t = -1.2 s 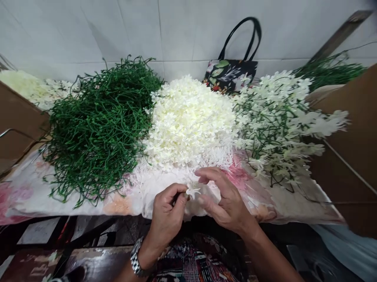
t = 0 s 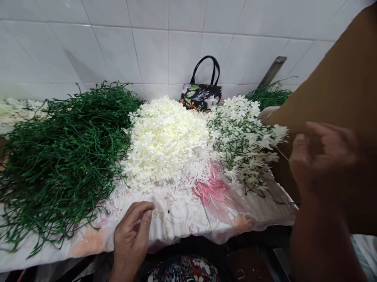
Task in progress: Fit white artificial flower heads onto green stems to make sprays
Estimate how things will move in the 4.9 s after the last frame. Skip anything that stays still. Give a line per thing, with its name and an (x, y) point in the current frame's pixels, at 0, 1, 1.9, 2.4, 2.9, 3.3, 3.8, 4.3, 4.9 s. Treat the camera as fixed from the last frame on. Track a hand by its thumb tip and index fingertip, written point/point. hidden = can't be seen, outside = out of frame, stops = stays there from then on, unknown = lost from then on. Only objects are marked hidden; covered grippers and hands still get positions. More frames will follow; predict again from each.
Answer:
forked green stem: hidden hidden hidden hidden hidden (134, 208) (145, 210) (150, 205) (163, 184)
forked green stem: hidden hidden hidden hidden hidden (113, 212) (126, 203) stops
left hand: (149, 211)/(152, 210) (152, 206)/(159, 210) (149, 207)/(157, 211) (100, 199)/(107, 186) (102, 198)/(114, 202) (145, 234)/(157, 228) (141, 227)/(151, 222) (140, 222)/(151, 225) (141, 220)/(150, 226)
right hand: (298, 140)/(298, 127) (193, 191)/(190, 193) (192, 196)/(188, 198) unknown

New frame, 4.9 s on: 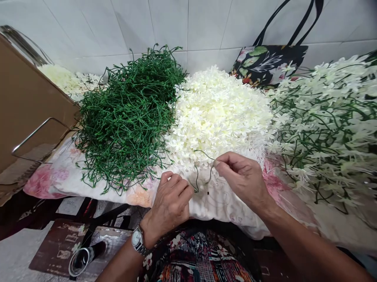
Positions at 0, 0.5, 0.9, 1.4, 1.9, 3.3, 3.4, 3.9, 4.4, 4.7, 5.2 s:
forked green stem: (211, 163) (222, 171) (200, 182) (195, 184) (198, 186) (190, 175) (191, 174) (191, 175) (194, 194) (196, 199) (198, 202)
left hand: (183, 191)/(191, 199) (192, 184)/(202, 183) (201, 171)/(203, 180) (197, 179)/(195, 183) (199, 178)/(203, 179) (185, 163)/(188, 162) (184, 159)/(190, 158) (186, 159)/(190, 160) (202, 176)/(201, 176) (202, 181)/(205, 180) (206, 181)/(203, 184)
right hand: (217, 164)/(217, 173) (229, 176)/(227, 184) (206, 204)/(203, 204) (216, 191)/(213, 194) (217, 174)/(212, 179) (227, 172)/(223, 177) (227, 172)/(222, 177) (229, 173)/(223, 177) (221, 178)/(214, 184) (216, 182)/(210, 189) (210, 191)/(209, 174)

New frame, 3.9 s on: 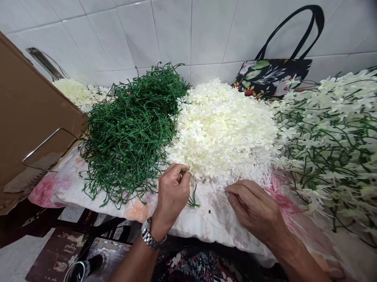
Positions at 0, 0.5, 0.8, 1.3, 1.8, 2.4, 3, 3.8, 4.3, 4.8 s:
forked green stem: (191, 192) (193, 216) (196, 221) (197, 224) (198, 224) (198, 233) (197, 236) (196, 236) (197, 239) (196, 239)
white flower head: hidden (199, 199) (206, 200) (203, 204) (214, 201) (211, 208) (205, 206) (203, 204) (208, 207) (210, 209)
left hand: (187, 174)/(191, 176) (202, 195)/(202, 194) (202, 200)/(205, 199) (206, 202)/(203, 204) (199, 204)/(208, 201) (205, 207)/(202, 209) (202, 205)/(204, 213) (201, 205)/(205, 213) (205, 207)/(207, 213) (204, 206)/(205, 212)
right hand: (232, 191)/(226, 196) (222, 200)/(214, 206) (216, 204)/(210, 211) (211, 213)/(209, 194) (223, 204)/(221, 211) (219, 207)/(217, 217) (214, 205)/(211, 214) (211, 204)/(208, 212) (212, 209)/(209, 210) (218, 211)/(213, 209)

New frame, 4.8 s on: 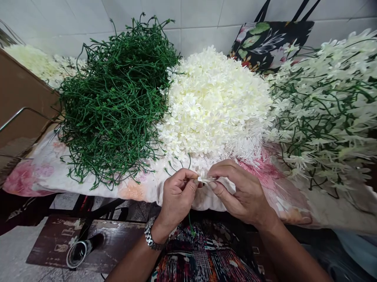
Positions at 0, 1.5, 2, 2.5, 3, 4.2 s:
forked green stem: (190, 208) (190, 205) (186, 207) (183, 206) (186, 202) (192, 194)
white flower head: (204, 180) (203, 181) (201, 181) (200, 186) (201, 184) (175, 179)
left hand: (198, 179)/(199, 185) (198, 182)/(202, 190) (200, 180)/(199, 185) (206, 183)/(200, 187) (203, 186)/(200, 190) (179, 181)/(173, 180)
right hand: (211, 181)/(207, 179) (208, 182)/(205, 186) (210, 184)/(205, 182) (210, 186)/(203, 188) (210, 186)/(204, 191) (209, 209)/(199, 209)

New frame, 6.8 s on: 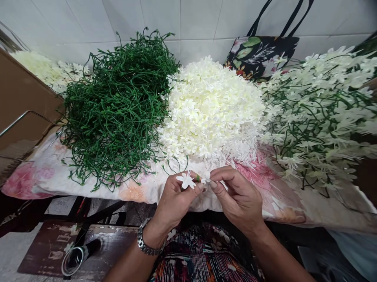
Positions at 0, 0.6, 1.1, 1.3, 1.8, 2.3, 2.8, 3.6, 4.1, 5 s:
forked green stem: (196, 181) (193, 180) (193, 182) (194, 184) (197, 190) (195, 185) (193, 183) (194, 190) (194, 189) (190, 195)
white flower head: (187, 181) (181, 180) (178, 187) (181, 194) (189, 200) (191, 188) (191, 187) (187, 191) (189, 190) (180, 194)
white flower head: (207, 179) (205, 183) (207, 185) (210, 186) (204, 186) (200, 181) (197, 180) (200, 189) (197, 187) (200, 191)
left hand: (209, 181)/(199, 184) (204, 183)/(198, 186) (197, 182)/(202, 185) (197, 185)/(205, 189) (196, 191)/(202, 201) (194, 188)/(194, 199) (193, 187)/(193, 197) (197, 188)/(197, 201) (195, 189)/(192, 201) (195, 189)/(196, 203)
right hand: (212, 182)/(212, 185) (207, 191)/(208, 174) (210, 186)/(209, 188) (213, 186)/(212, 188) (211, 185)/(208, 192) (204, 180)/(203, 186) (201, 179)/(200, 185) (209, 188)/(202, 190) (207, 185)/(200, 191) (210, 194)/(207, 185)

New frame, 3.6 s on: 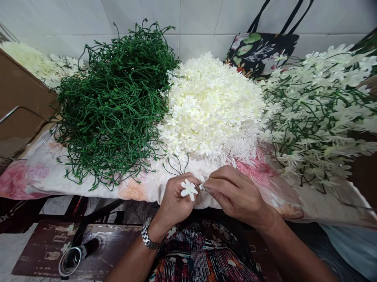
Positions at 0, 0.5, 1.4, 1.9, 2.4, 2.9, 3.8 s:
forked green stem: (196, 188) (195, 186) (192, 193) (198, 191) (198, 187) (235, 169) hidden
white flower head: (189, 189) (191, 188) (182, 192) (190, 198) (189, 191) (226, 203) hidden
white flower head: (202, 186) (199, 185) (202, 189) (204, 188) (204, 186) (263, 166) hidden
left hand: (199, 185)/(199, 199) (197, 187)/(194, 199) (197, 187)/(199, 201) (195, 192)/(204, 197) (196, 186)/(196, 202) (205, 180)/(203, 160) (160, 179)/(169, 176)
right hand: (211, 185)/(204, 188) (209, 182)/(202, 189) (213, 191)/(209, 183) (212, 187)/(208, 191) (210, 185)/(205, 185) (271, 164)/(266, 171) (254, 159)/(247, 157)

